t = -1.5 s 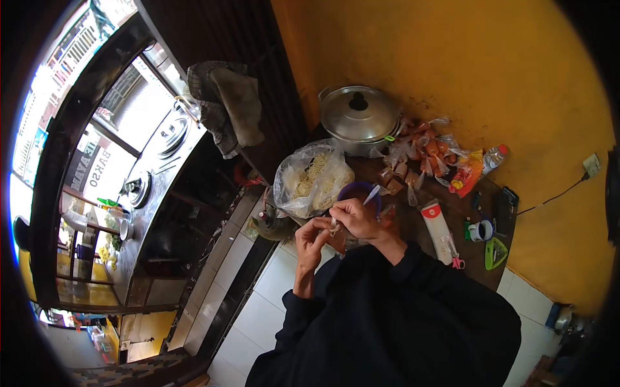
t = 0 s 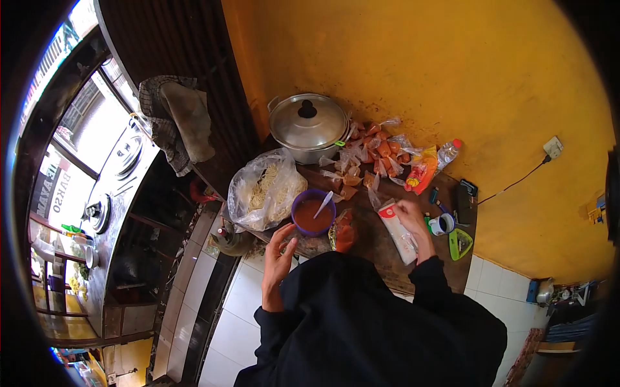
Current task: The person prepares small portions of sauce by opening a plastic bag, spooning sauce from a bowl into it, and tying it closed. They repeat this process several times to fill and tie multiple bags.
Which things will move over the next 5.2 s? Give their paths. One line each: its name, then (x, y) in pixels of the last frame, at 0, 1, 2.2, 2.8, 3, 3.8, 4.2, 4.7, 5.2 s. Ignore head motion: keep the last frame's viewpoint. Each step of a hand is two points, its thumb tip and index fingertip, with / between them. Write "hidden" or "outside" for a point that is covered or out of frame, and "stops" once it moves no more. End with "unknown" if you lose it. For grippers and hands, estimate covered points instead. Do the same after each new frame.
small clear plastic bag: hidden hidden (321, 235) (303, 254) (301, 234) (308, 222) (297, 239) (300, 243) (284, 227)
left hand: (296, 240)/(294, 225) (466, 228)/(484, 197) (311, 237)/(307, 221) (298, 242)/(291, 258) (299, 242)/(296, 249) (294, 238)/(285, 237) (291, 247)/(287, 236) (305, 254)/(293, 231) (283, 241)/(280, 238)
right hand: (393, 208)/(392, 211) (402, 214)/(412, 189) (330, 212)/(334, 225) (297, 259)/(299, 256) (303, 243)/(304, 241) (307, 232)/(304, 236) (300, 241)/(302, 250) (301, 235)/(304, 246) (294, 231)/(298, 223)

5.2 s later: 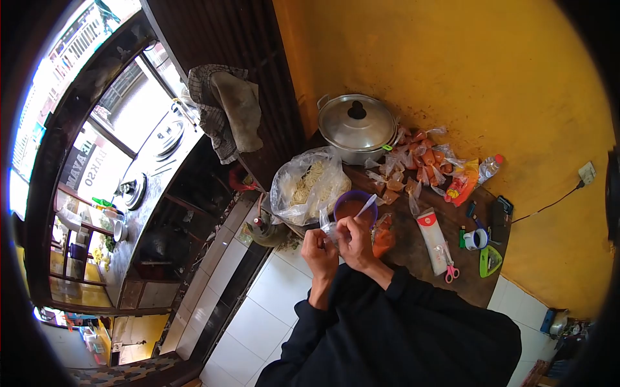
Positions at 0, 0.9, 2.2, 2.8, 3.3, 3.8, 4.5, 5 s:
small clear plastic bag: (327, 225) (334, 232) (339, 245) (325, 244) (327, 236) (333, 226) (334, 218) (326, 225)
left hand: (325, 238)/(322, 235) (332, 232)/(322, 225) (343, 246)/(340, 227) (332, 248)/(324, 239) (333, 240)/(324, 232) (336, 230)/(328, 222) (337, 220)/(329, 217) (328, 226)/(323, 222)
right hand: (337, 230)/(342, 223) (336, 231)/(343, 234) (342, 238)/(351, 230) (374, 192)/(372, 191) (388, 197)/(385, 201) (395, 180)/(389, 184) (382, 188)/(380, 188) (387, 199)/(384, 202)

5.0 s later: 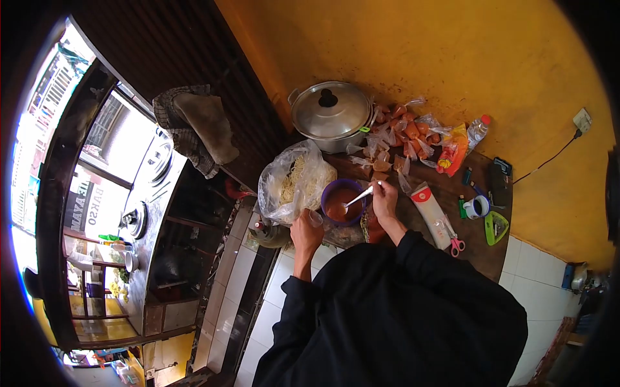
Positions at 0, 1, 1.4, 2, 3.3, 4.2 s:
white plastic spoon: (358, 197) (348, 185) (358, 201) (354, 192) (357, 193) (348, 206)
right hand: (373, 182)/(371, 185) (360, 172)/(358, 172) (374, 187)/(371, 189) (373, 168)/(369, 172) (378, 170)/(374, 174) (357, 194)/(356, 194)

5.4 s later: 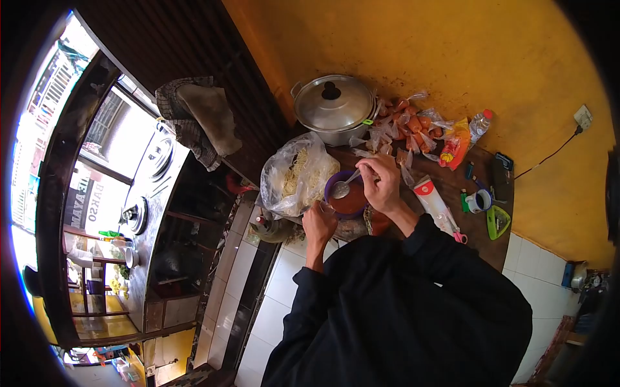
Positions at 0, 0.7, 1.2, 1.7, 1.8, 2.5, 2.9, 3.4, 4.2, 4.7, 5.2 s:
small clear plastic bag: (326, 210) (315, 203) (332, 210) (331, 205) (332, 206) (322, 208) (334, 199) (316, 220) (325, 219) (331, 198) (320, 205)
left hand: (328, 209)/(322, 209) (325, 195)/(324, 195) (331, 220)/(323, 196) (328, 214)/(323, 198) (329, 215)/(325, 204) (332, 210)/(330, 204) (332, 211)/(345, 211) (283, 205)/(292, 197) (315, 229)/(316, 226) (312, 203)/(317, 203) (327, 219)/(321, 215)
right hand: (362, 166)/(360, 167) (327, 203)/(323, 209) (330, 202)/(331, 207) (326, 197)/(328, 202) (325, 198)/(326, 203) (314, 196)/(322, 197) (333, 162)/(335, 174) (317, 226)/(305, 213) (327, 213)/(331, 209) (331, 218)/(336, 211) (323, 204)/(333, 209)

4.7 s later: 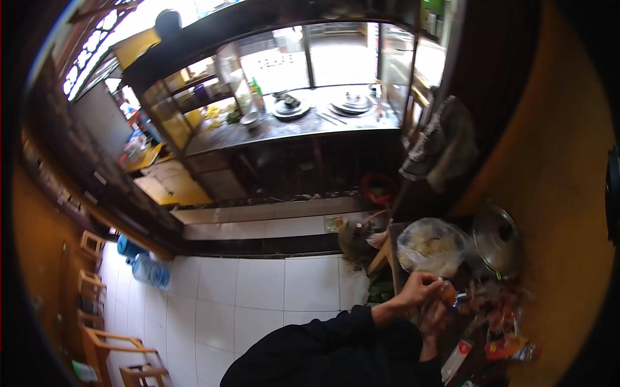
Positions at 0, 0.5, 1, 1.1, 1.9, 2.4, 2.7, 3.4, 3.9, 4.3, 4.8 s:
small clear plastic bag: (446, 291) (441, 287) (438, 294) (435, 294) (430, 301) (440, 303) (447, 311) (459, 318) (472, 300) stops
left hand: (441, 282)/(441, 285) (435, 300)/(435, 294) (428, 301)/(432, 294) (429, 299)/(431, 292) (433, 304)/(432, 303) (438, 312)/(440, 307) (438, 320)/(440, 316) (443, 332)/(449, 323) (421, 299)/(430, 289) (395, 295)/(401, 289) (393, 296)/(400, 289)
right hand: (427, 299)/(433, 299) (441, 289)/(439, 298) (430, 299)/(437, 294) (427, 296)/(436, 294) (445, 290)/(438, 300) (462, 295)/(455, 306) (476, 305)/(468, 316) (466, 314)/(455, 322) (493, 319)/(496, 314) (450, 366)/(449, 369) (457, 360)/(458, 359)

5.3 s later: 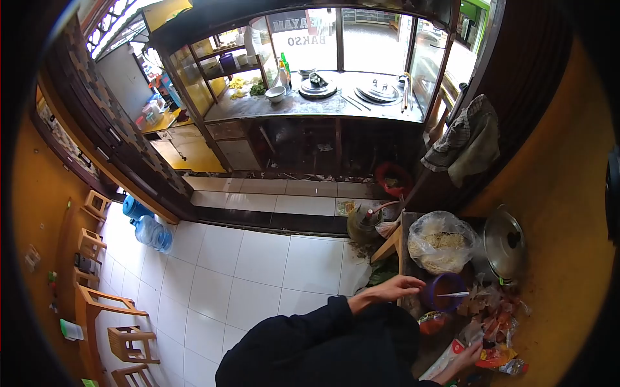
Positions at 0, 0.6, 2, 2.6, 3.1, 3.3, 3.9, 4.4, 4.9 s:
small clear plastic bag: (472, 336) (431, 298) (427, 265) (444, 268) (443, 261) (440, 258) (441, 261) (429, 265) (434, 273)
left hand: (418, 293)/(426, 284) (422, 295)/(421, 296) (422, 283)/(418, 278) (436, 267)/(436, 253) (437, 262)/(440, 254) (434, 257)/(436, 252) (429, 259)/(433, 256) (426, 261)/(430, 256) (431, 277)/(441, 265)
right hand: (479, 341)/(475, 339) (444, 298)/(439, 303) (428, 283)/(427, 283) (448, 275)/(444, 275) (438, 271)/(438, 273) (436, 270)/(434, 270) (432, 270)/(431, 273) (433, 269)/(427, 272) (445, 272)/(437, 273)

